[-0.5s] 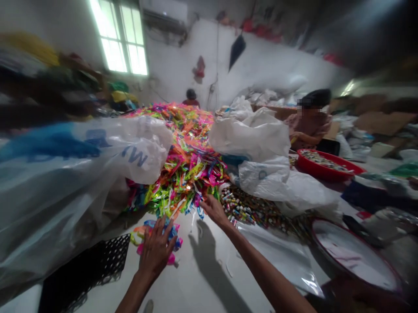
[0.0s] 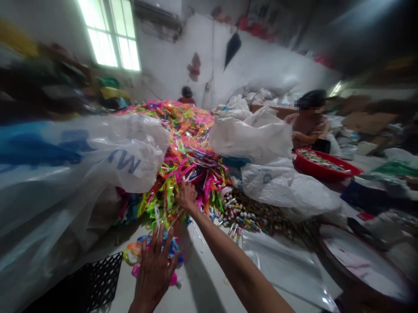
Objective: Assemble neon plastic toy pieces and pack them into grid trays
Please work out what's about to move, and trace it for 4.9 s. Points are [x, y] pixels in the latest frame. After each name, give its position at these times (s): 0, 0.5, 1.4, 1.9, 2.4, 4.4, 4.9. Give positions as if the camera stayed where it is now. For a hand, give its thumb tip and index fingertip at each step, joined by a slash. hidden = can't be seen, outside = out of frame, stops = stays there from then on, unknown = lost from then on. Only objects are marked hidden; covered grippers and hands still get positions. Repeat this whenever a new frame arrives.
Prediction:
bunch of neon plastic toy frames: [171, 198] [152, 235] [157, 227] [144, 227] [163, 232] [155, 230] [155, 230]
left hand: [173, 251]/[173, 229] [174, 256]/[171, 235] [182, 260]/[182, 236] [180, 262]/[181, 242] [200, 273]/[205, 252] unknown
right hand: [179, 191]/[183, 180] [176, 220]/[173, 216] [199, 191]/[208, 184] [163, 221]/[169, 201] [265, 275]/[268, 249] unknown

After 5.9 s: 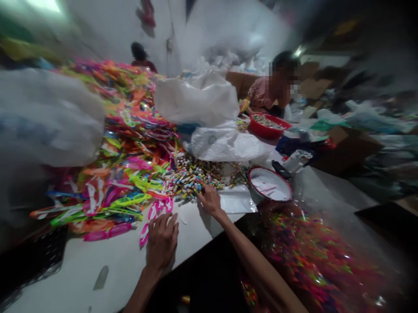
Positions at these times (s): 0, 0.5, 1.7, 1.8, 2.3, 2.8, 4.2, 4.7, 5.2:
pink and white plastic toy frame: [146, 231] hidden [136, 295] [142, 287] [120, 271] [103, 259] hidden hidden [107, 260]
small patterned tube: [201, 189] [187, 210] [162, 250] [161, 252] [156, 250] [138, 235] hidden hidden [141, 234]
right hand: [200, 193]/[201, 191] [184, 209]/[186, 212] [163, 248]/[160, 245] [161, 251]/[159, 249] [155, 250]/[154, 244] [153, 232]/[150, 224] unknown

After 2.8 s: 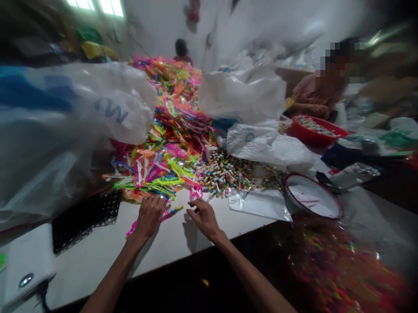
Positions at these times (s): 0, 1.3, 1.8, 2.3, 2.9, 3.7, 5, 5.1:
pink plastic toy frame: hidden hidden hidden [207, 253] [185, 259] [175, 272] [124, 246] [124, 253]
small patterned tube: hidden hidden hidden hidden [216, 217] [203, 235] [166, 220] [170, 215]

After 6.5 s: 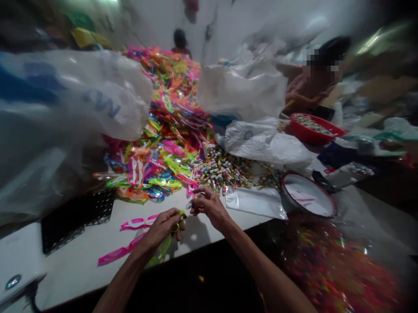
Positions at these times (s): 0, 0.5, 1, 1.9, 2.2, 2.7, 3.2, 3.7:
neon green plastic toy frame: [164, 244] [158, 254] [166, 238] [102, 244] [102, 244] [102, 244] [102, 244] hidden
neon green plastic toy frame: hidden hidden hidden [178, 182] [163, 239] [155, 245] [163, 231] hidden
small patterned tube: [189, 205] [183, 214] [177, 230] [134, 218] [134, 218] [134, 218] [134, 218] hidden
small blue patterned tube: hidden hidden hidden [199, 184] [190, 200] [187, 210] [177, 221] [151, 211]
left hand: [183, 214]/[185, 220] [181, 225]/[185, 226] [177, 231]/[175, 243] [179, 188]/[186, 178] [187, 210]/[188, 214] [181, 213]/[183, 218] [176, 219]/[174, 230] [147, 217]/[152, 214]
right hand: [193, 199]/[195, 193] [190, 209]/[190, 206] [182, 231]/[178, 227] [202, 186]/[200, 188] [195, 197]/[193, 201] [191, 204]/[189, 208] [178, 214]/[180, 222] [156, 208]/[155, 204]

